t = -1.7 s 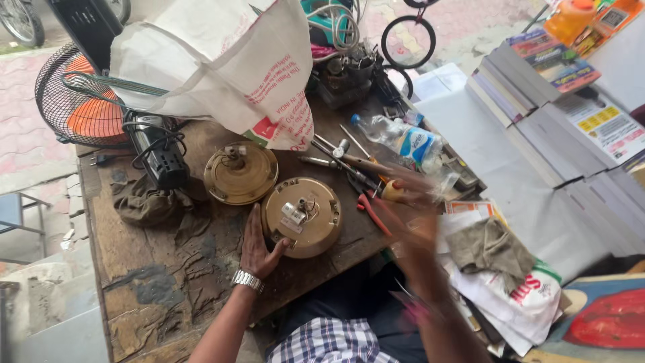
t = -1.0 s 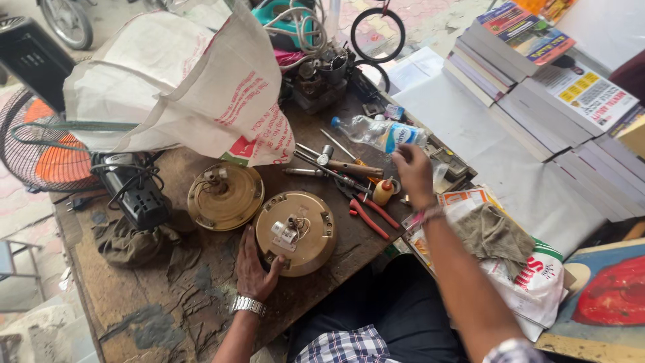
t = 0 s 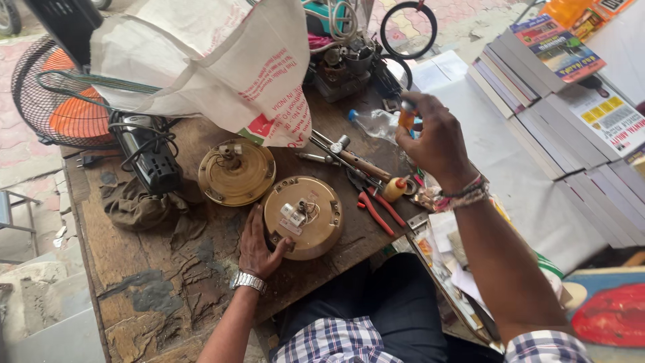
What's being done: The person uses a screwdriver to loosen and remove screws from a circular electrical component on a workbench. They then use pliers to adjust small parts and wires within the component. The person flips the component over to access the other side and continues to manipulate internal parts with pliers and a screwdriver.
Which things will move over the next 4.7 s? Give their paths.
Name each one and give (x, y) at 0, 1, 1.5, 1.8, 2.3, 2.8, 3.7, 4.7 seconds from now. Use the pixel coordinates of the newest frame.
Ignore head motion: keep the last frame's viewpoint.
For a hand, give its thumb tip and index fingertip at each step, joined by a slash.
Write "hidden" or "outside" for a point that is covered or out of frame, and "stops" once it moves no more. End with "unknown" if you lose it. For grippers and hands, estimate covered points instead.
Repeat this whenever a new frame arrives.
orange-handled screwdriver: (406, 119) (422, 174) (383, 180) (417, 149) (405, 143) (354, 181) (358, 172) (337, 177)
right hand: (399, 129)/(404, 97) (398, 183)/(423, 150) (377, 184)/(386, 170) (398, 152)/(414, 145) (392, 142)/(397, 134) (376, 156)/(360, 163) (390, 126)/(373, 143) (326, 161)/(334, 178)

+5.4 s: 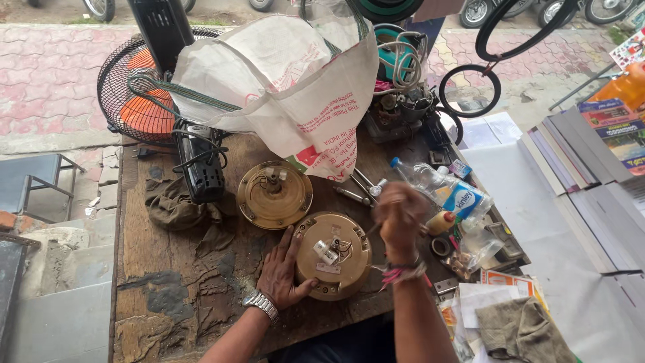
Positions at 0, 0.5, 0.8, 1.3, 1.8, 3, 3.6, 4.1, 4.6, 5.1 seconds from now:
orange-handled screwdriver: (381, 223) (393, 219) (384, 224) (387, 225) (415, 233) (379, 255) stops
black-handled screwdriver: hidden hidden hidden hidden hidden hidden (408, 196) (415, 203) (440, 213) (392, 226)
wooden-handled hammer: (380, 190) (380, 190) (380, 190) (380, 190) (380, 190) (400, 200) (418, 192) (398, 215) stops
right hand: (400, 191)/(384, 199) (423, 188)/(414, 182) (414, 192)/(401, 203) (410, 195)/(396, 201) (424, 228)/(435, 225) (390, 198)/(393, 189) (410, 200)/(409, 194) (412, 216)/(428, 199) (468, 197)/(455, 192) (408, 203)/(394, 209)

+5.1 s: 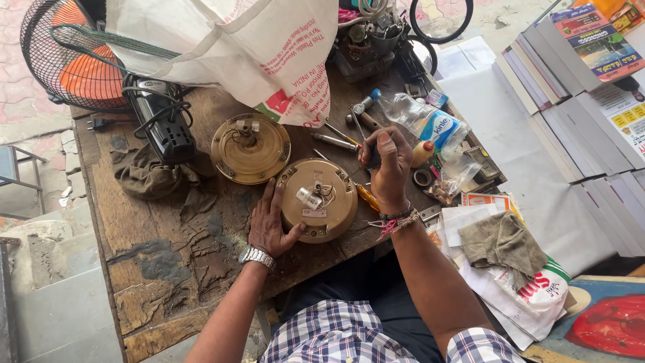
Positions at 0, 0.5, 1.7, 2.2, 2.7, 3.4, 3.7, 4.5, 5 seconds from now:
black-handled screwdriver: (372, 160) (370, 158) (368, 149) (360, 152) (359, 144) (362, 147) (362, 148) stops
right hand: (385, 134)/(372, 143) (387, 139)/(379, 123) (377, 124)/(370, 127) (342, 146)/(344, 146) (355, 146)/(371, 134) (352, 153)/(362, 128) (338, 154)/(345, 122) (343, 153)/(350, 127) (363, 151)/(371, 133)

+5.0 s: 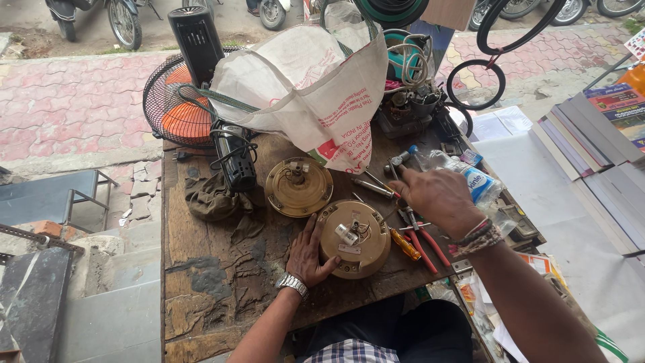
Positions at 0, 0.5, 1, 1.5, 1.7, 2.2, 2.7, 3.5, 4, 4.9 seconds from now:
black-handled screwdriver: (400, 198) (399, 197) (398, 196) (412, 182) (414, 183) (406, 185) (394, 191) (393, 186) (369, 188) (389, 189)
right hand: (399, 195)/(408, 181) (392, 198)/(387, 182) (394, 203)/(387, 176) (403, 188)/(411, 149) (404, 190)/(415, 155) (396, 190)/(401, 165) (388, 198)/(387, 174) (393, 160)/(387, 161) (362, 188)/(364, 196) (383, 181)/(393, 176)

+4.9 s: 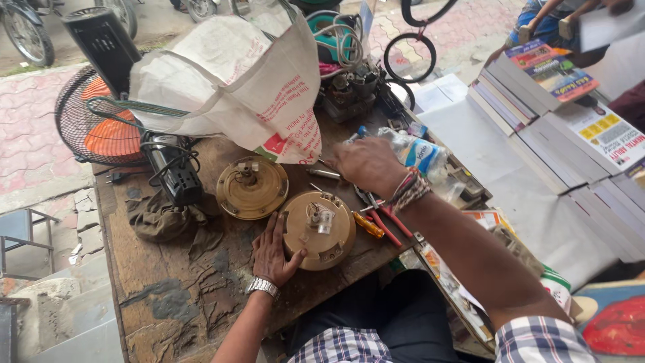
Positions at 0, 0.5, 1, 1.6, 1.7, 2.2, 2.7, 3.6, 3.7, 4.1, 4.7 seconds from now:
black-handled screwdriver: (342, 173) (340, 176) (346, 170) (342, 171) (342, 171) (347, 171) (344, 173) (343, 170) (345, 167) (348, 169) (351, 163)
left hand: (305, 251)/(280, 215) (305, 252)/(280, 214) (306, 252)/(279, 214) (307, 251)/(279, 214) (307, 251)/(279, 214) (307, 251)/(279, 214) (307, 251)/(279, 214) (308, 251)/(279, 214) (308, 251)/(279, 213) (306, 252)/(278, 214) (295, 246)/(269, 225)
right hand: (334, 167)/(344, 160) (332, 174)/(326, 160) (339, 173)/(341, 146) (339, 175)/(332, 163) (335, 178)/(331, 152) (336, 159)/(351, 151) (335, 167)/(342, 158) (339, 174)/(329, 154) (339, 170)/(339, 144) stops

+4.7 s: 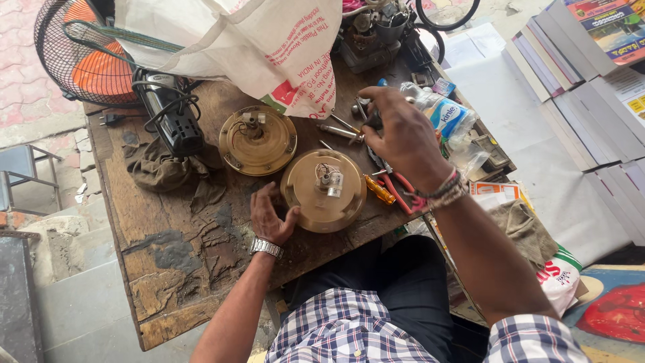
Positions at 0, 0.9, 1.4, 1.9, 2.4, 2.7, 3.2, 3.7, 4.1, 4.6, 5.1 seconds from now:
black-handled screwdriver: (371, 122) (369, 130) (373, 126) (364, 139) (372, 138) (369, 139) (373, 145) (383, 142) (366, 147) (366, 149) (373, 140)
left hand: (300, 206)/(274, 182) (302, 202)/(271, 175) (307, 207)/(281, 177) (301, 201)/(275, 174) (309, 210)/(284, 173) (308, 210)/(288, 174) stops
right hand: (361, 130)/(362, 94) (359, 135)/(362, 105) (360, 128)/(369, 103) (345, 144)/(358, 119) (354, 137)/(358, 117) (358, 134)/(357, 122) (376, 120)/(372, 130) (403, 116)/(391, 116) (355, 129)/(350, 137) (344, 135)/(342, 140) (360, 151)/(371, 129)

